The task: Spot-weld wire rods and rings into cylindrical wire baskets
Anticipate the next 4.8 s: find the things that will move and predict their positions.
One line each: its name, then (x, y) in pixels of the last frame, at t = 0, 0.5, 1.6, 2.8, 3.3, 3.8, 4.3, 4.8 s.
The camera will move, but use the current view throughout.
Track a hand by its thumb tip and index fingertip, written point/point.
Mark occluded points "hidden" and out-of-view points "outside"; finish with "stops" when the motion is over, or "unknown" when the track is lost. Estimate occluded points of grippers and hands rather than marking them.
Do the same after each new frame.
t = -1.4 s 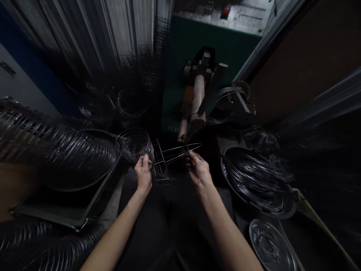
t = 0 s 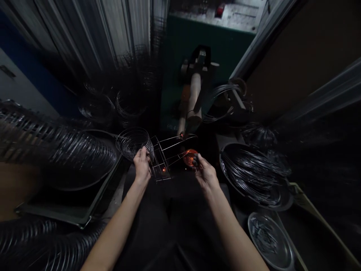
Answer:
round wire basket: hidden hidden hidden hidden hidden hidden (200, 186) (184, 189)
right hand: (197, 153)/(198, 155) (208, 167)/(209, 168) unknown

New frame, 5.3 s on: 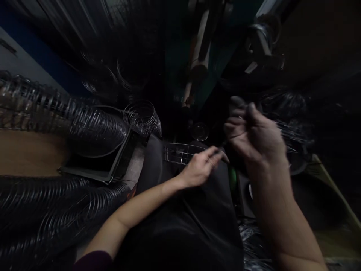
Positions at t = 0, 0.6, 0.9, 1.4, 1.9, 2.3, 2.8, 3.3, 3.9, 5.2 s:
round wire basket: (182, 154) (182, 154) (186, 154) (187, 119) (185, 110) (184, 108) (183, 109) (182, 109) (192, 109) (190, 117)
curved wire rod: (226, 143) (193, 121) (191, 130) (195, 103) (192, 108) (189, 108) hidden hidden (186, 109) hidden
left hand: (223, 152)/(228, 158) (192, 129)/(195, 128) (176, 161)/(180, 139) (179, 133)/(180, 107) (180, 125)/(180, 99) (178, 121)/(180, 96) (179, 119)/(180, 93) (180, 118)/(181, 89) (177, 122)/(171, 87) (219, 127)/(223, 129)
right hand: (247, 105)/(230, 111) (185, 137)/(188, 137) (185, 132)/(191, 133) (191, 101)/(195, 103) (190, 95)/(193, 98) (190, 92)/(192, 95) (190, 89)/(194, 94) (190, 90)/(195, 93) (232, 96)/(229, 97) (234, 142)/(229, 144)

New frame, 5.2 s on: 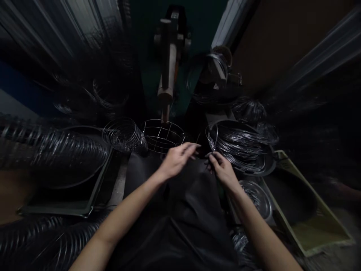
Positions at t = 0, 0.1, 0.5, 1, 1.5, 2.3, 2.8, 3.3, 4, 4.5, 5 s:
round wire basket: (164, 138) (164, 138) (165, 136) (164, 137) (161, 136) (161, 135) (160, 148) (163, 172) (159, 174) (158, 205) (171, 203)
curved wire rod: hidden hidden hidden (162, 126) (160, 125) (157, 117) (160, 127) (161, 139) (162, 143) (154, 133) (163, 153)
curved wire rod: (216, 137) (222, 134) (192, 119) (169, 119) (166, 118) (165, 118) (174, 116) (169, 143) (166, 143) (157, 129) (167, 154)
left hand: (192, 145)/(197, 145) (162, 138)/(164, 133) (152, 140)/(154, 117) (154, 144)/(150, 127) (151, 143)/(148, 125) (149, 141)/(147, 124) (149, 151)/(149, 136) (151, 180)/(151, 168) (143, 172)/(149, 166) (142, 239)/(127, 222) (168, 170)/(176, 166)
right hand: (209, 155)/(206, 157) (214, 149)/(211, 151) (196, 112)/(198, 112) (167, 106)/(172, 109) (163, 105)/(167, 109) (161, 107)/(167, 110) (174, 98)/(177, 105) (166, 136)/(168, 138) (159, 144)/(161, 145) (174, 142)/(174, 146) (164, 142)/(159, 138)

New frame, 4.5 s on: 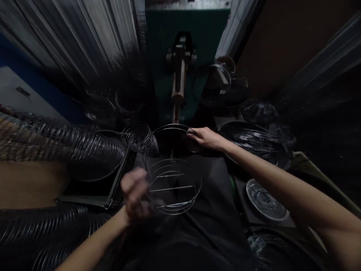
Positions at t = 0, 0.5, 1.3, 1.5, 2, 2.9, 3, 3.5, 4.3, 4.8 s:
round wire basket: (174, 187) (184, 188) (175, 184) (179, 180) (181, 175) (177, 138) (177, 135) (177, 132) stops
curved wire rod: (169, 127) (176, 146) (180, 146) (185, 148) (177, 145) (176, 122) (176, 120) (176, 120) stops
curved wire rod: (172, 124) (180, 146) (183, 146) (189, 147) (183, 143) (184, 117) (185, 115) hidden hidden (182, 117)
left hand: (164, 202)/(155, 183) (182, 156)/(188, 155) (185, 146)/(189, 150) (174, 180)/(177, 166) (176, 183)/(179, 164) (172, 141)/(170, 130) (173, 139)/(170, 129) (173, 133)/(167, 119) (173, 129)/(167, 113) (168, 131)/(160, 116)
right hand: (186, 134)/(186, 139) (177, 137)/(172, 135) (177, 168)/(175, 170) (180, 166)/(181, 168) (177, 154)/(179, 153) (176, 117)/(182, 119) (177, 116)/(183, 118) (176, 111)/(183, 113) (180, 104)/(185, 109) (176, 107)/(182, 109)

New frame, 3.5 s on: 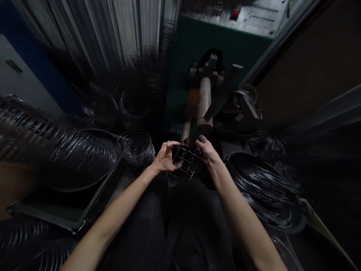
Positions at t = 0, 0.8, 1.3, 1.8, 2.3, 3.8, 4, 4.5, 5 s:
round wire basket: (187, 162) (189, 158) (187, 159) (185, 158) (184, 156) (185, 213) outside outside (170, 258)
curved wire rod: (189, 147) (186, 146) (187, 149) (187, 133) (186, 136) (198, 169) (196, 172) (186, 184) (184, 158)
curved wire rod: hidden hidden (197, 144) (195, 144) hidden (202, 170) (199, 174) (188, 185) (186, 158)
left hand: (181, 160)/(179, 144) (182, 154)/(180, 135) (176, 156)/(171, 136) (174, 155)/(170, 135) (174, 153)/(169, 132) (188, 169)/(185, 170) (182, 172)/(179, 177) (175, 186)/(183, 179) (177, 161)/(181, 157)
right hand: (193, 137)/(198, 139) (196, 128)/(202, 135) (193, 132)/(199, 134) (193, 133)/(198, 135) (190, 133)/(196, 134) (224, 187)/(214, 178) (217, 194)/(210, 191) (201, 196)/(191, 181) (196, 168)/(189, 157)

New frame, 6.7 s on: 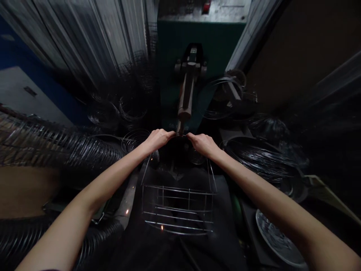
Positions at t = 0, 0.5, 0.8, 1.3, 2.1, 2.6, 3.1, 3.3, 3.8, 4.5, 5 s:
round wire basket: (178, 209) (177, 208) (177, 205) (189, 201) (165, 183) (165, 171) (165, 163) (168, 160) (166, 154) (164, 154) (163, 152)
curved wire rod: (180, 135) (179, 135) (185, 135) (207, 134) (186, 166) (182, 159) (184, 151) (183, 148) (180, 145) (175, 141) (173, 139)
curved wire rod: (183, 135) (182, 135) (188, 136) (210, 135) (189, 171) (185, 165) (186, 159) (185, 156) (181, 151) (176, 149) (175, 147)
short metal pin: hidden hidden hidden hidden hidden hidden (220, 194) (197, 162) (185, 145) (182, 141) (182, 138)
left hand: (173, 138)/(175, 135) (171, 137)/(172, 136) (171, 137)/(170, 136) (154, 182)/(159, 186) (144, 168)/(143, 181) (143, 166)/(143, 176) (151, 156)/(152, 165) (151, 154)/(152, 164) (148, 151)/(148, 160) (147, 147)/(148, 156) (148, 145)/(148, 153)
right hand: (190, 140)/(188, 138) (186, 138)/(187, 140) (194, 141)/(194, 147) (231, 154)/(226, 155) (265, 230)/(266, 228) (269, 219)/(270, 221) (222, 196)/(224, 197) (201, 163)/(201, 166) (185, 145)/(189, 149) (182, 140)/(187, 145) (182, 138)/(186, 142)

